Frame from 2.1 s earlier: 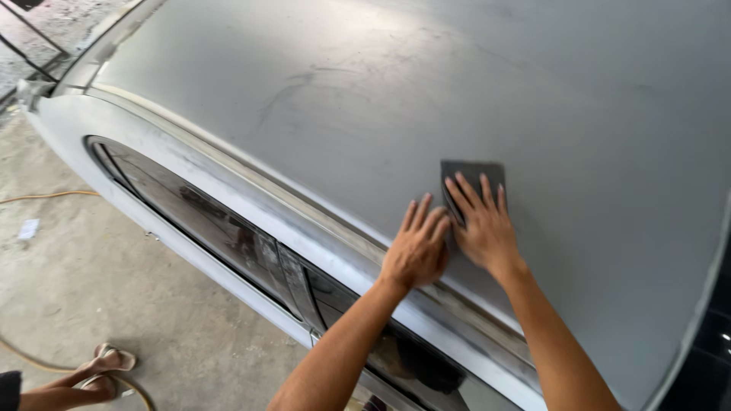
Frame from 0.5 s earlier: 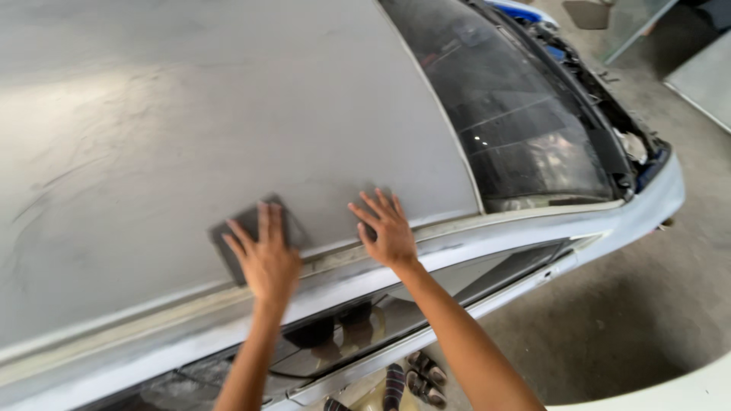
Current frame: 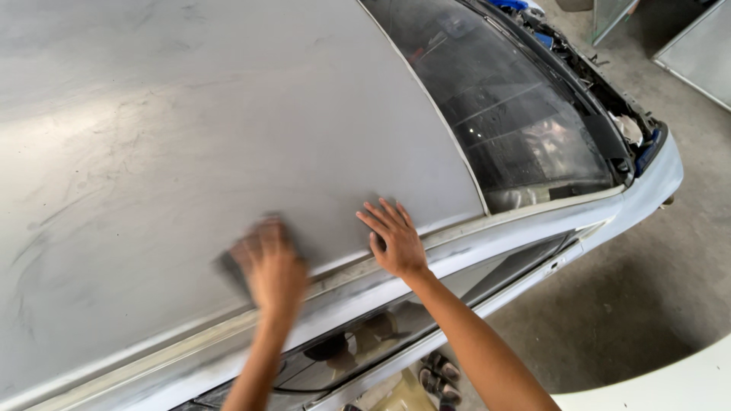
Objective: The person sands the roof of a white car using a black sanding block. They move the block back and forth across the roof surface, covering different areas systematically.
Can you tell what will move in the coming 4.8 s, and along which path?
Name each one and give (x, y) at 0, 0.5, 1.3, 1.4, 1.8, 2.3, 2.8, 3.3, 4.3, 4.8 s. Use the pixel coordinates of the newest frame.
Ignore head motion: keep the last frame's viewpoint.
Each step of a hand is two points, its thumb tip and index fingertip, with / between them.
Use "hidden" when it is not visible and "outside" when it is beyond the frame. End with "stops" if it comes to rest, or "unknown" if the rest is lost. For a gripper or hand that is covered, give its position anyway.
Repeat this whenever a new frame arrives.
worn grey sandpaper sheet: (259, 258) (306, 232) (311, 228) (280, 204) (296, 194) (256, 166) (195, 164) (177, 158) (194, 140) (245, 174)
left hand: (282, 258)/(267, 229) (331, 242)/(315, 197) (327, 230)/(311, 191) (315, 212)/(300, 171) (324, 204)/(311, 170) (295, 169)/(275, 138) (236, 148)/(203, 129) (227, 136)/(190, 116) (229, 120)/(194, 101) (279, 166)/(262, 135)
right hand: (373, 233)/(359, 211) (378, 226)/(363, 202) (379, 227)/(364, 203) (377, 224)/(364, 201) (378, 227)/(365, 203) (380, 226)/(366, 202) (382, 227)/(368, 204) (384, 229)/(369, 206) (387, 229)/(372, 204) (382, 223)/(369, 199)

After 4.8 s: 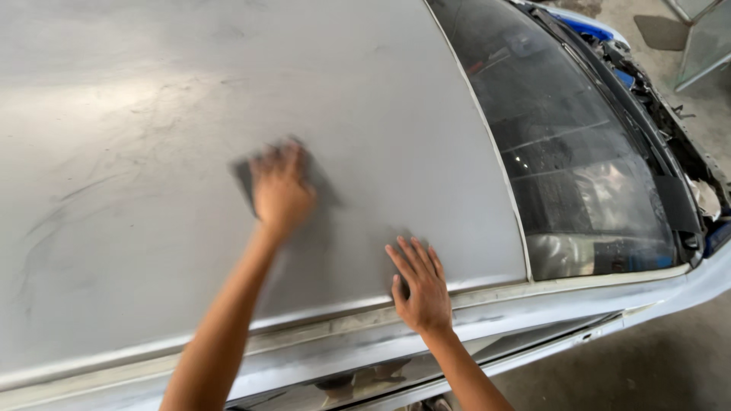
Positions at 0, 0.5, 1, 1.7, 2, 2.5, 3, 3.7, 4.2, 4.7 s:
worn grey sandpaper sheet: (270, 183) (266, 253) (282, 258) (193, 291) (195, 291) (268, 258) (233, 254) (103, 286) (150, 260) (232, 227)
left hand: (307, 182)/(298, 145) (295, 255)/(282, 211) (301, 251)/(275, 218) (230, 283)/(200, 246) (238, 278)/(208, 243) (293, 269)/(289, 225) (263, 256)/(246, 217) (157, 251)/(108, 232) (202, 236)/(160, 214) (270, 231)/(251, 190)
right hand: (398, 276)/(390, 246) (392, 265)/(385, 237) (389, 258)/(386, 233) (405, 262)/(405, 242) (407, 259)/(406, 240) (338, 261)/(330, 232) (348, 266)/(335, 239) (352, 277)/(338, 248) (346, 280)/(334, 250) (349, 283)/(336, 252)

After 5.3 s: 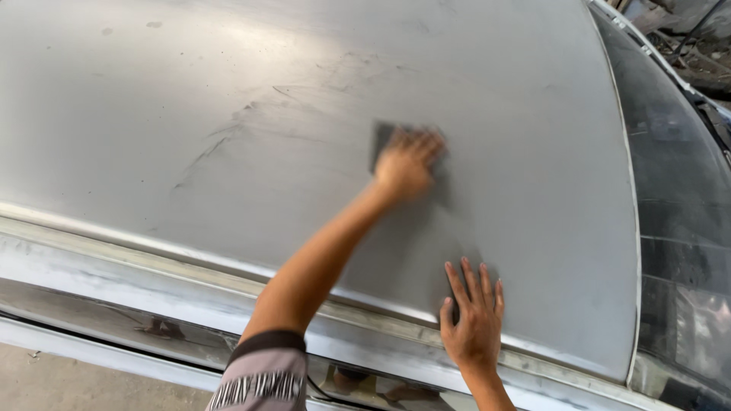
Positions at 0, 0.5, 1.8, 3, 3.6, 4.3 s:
worn grey sandpaper sheet: (403, 151) (367, 146) (365, 217) (283, 238) (297, 257) (363, 164)
left hand: (420, 171)/(431, 138) (393, 160)/(392, 125) (378, 246)/(388, 199) (319, 242)/(308, 204) (334, 264)/(319, 223) (399, 172)/(388, 129)
right hand: (451, 299)/(451, 263) (451, 302)/(451, 266) (450, 284)/(452, 251) (424, 224)/(422, 192) (431, 220)/(425, 188) (438, 221)/(441, 186)

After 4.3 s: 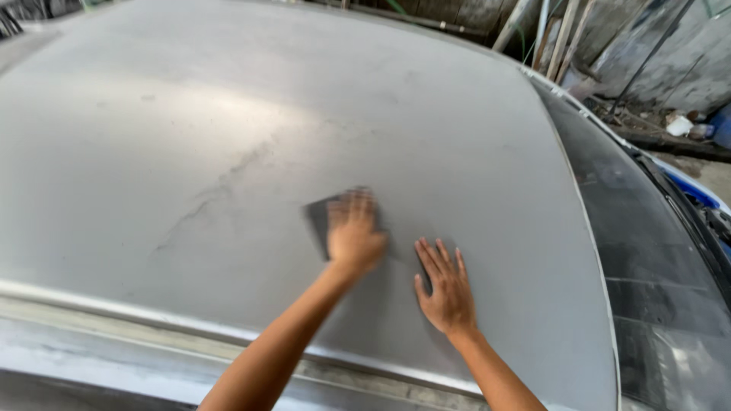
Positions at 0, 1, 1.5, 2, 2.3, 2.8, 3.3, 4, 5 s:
worn grey sandpaper sheet: (342, 223) (376, 180) (392, 193) (310, 206) (328, 274) (331, 299) (351, 295) (496, 356) (527, 322)
left hand: (376, 229)/(364, 190) (406, 176)/(397, 153) (396, 198)/(397, 165) (334, 216)/(335, 182) (345, 283)/(348, 242) (347, 309)/(344, 265) (384, 316)/(387, 273) (485, 375)/(528, 352) (518, 392)/(567, 385)
right hand: (417, 277)/(418, 242) (422, 285)/(420, 249) (420, 282)/(419, 246) (417, 274)/(417, 241) (414, 268)/(415, 237) (412, 264)/(413, 235) (410, 261)/(412, 233) (494, 373)/(515, 344) (562, 344)/(563, 326)

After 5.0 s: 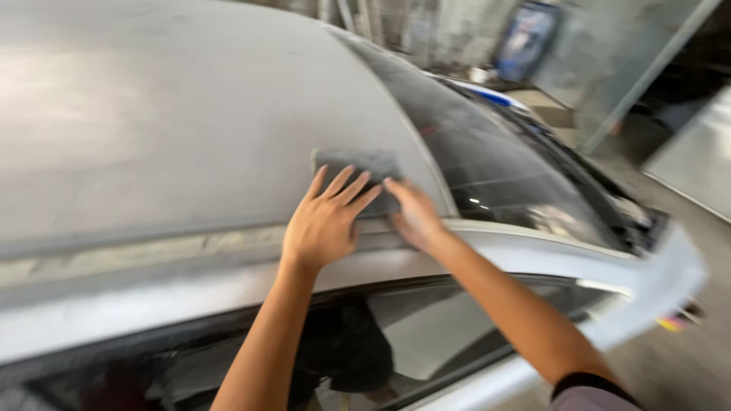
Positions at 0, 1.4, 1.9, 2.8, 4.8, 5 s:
worn grey sandpaper sheet: (356, 180) (547, 220) (547, 220) hidden hidden (492, 209)
black folded sandpaper with yellow backing: hidden (632, 213) (632, 213) (532, 186) (195, 221) (202, 222)
left hand: (353, 223)/(380, 185) (594, 288)/(590, 248) (598, 301)/(592, 260) (562, 176)/(501, 145) (187, 235)/(171, 221) (200, 233)/(184, 221)
right hand: (389, 184)/(396, 181) (603, 233)/(602, 227) (625, 217)/(626, 218) (562, 205)/(564, 172) (533, 211)/(556, 198) (516, 234)/(522, 207)

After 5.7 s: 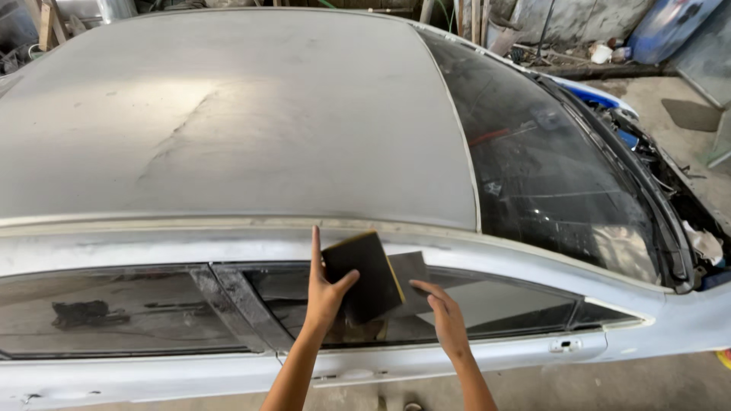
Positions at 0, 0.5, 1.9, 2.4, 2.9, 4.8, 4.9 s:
worn grey sandpaper sheet: (404, 283) (356, 306) hidden hidden hidden hidden hidden
black folded sandpaper with yellow backing: (362, 277) (370, 316) hidden hidden hidden (271, 224) (274, 223)
left hand: (357, 271)/(318, 227) (368, 315)/(348, 274) unknown
right hand: (430, 294)/(412, 284) (402, 306)/(392, 311) (356, 264)/(362, 263) unknown

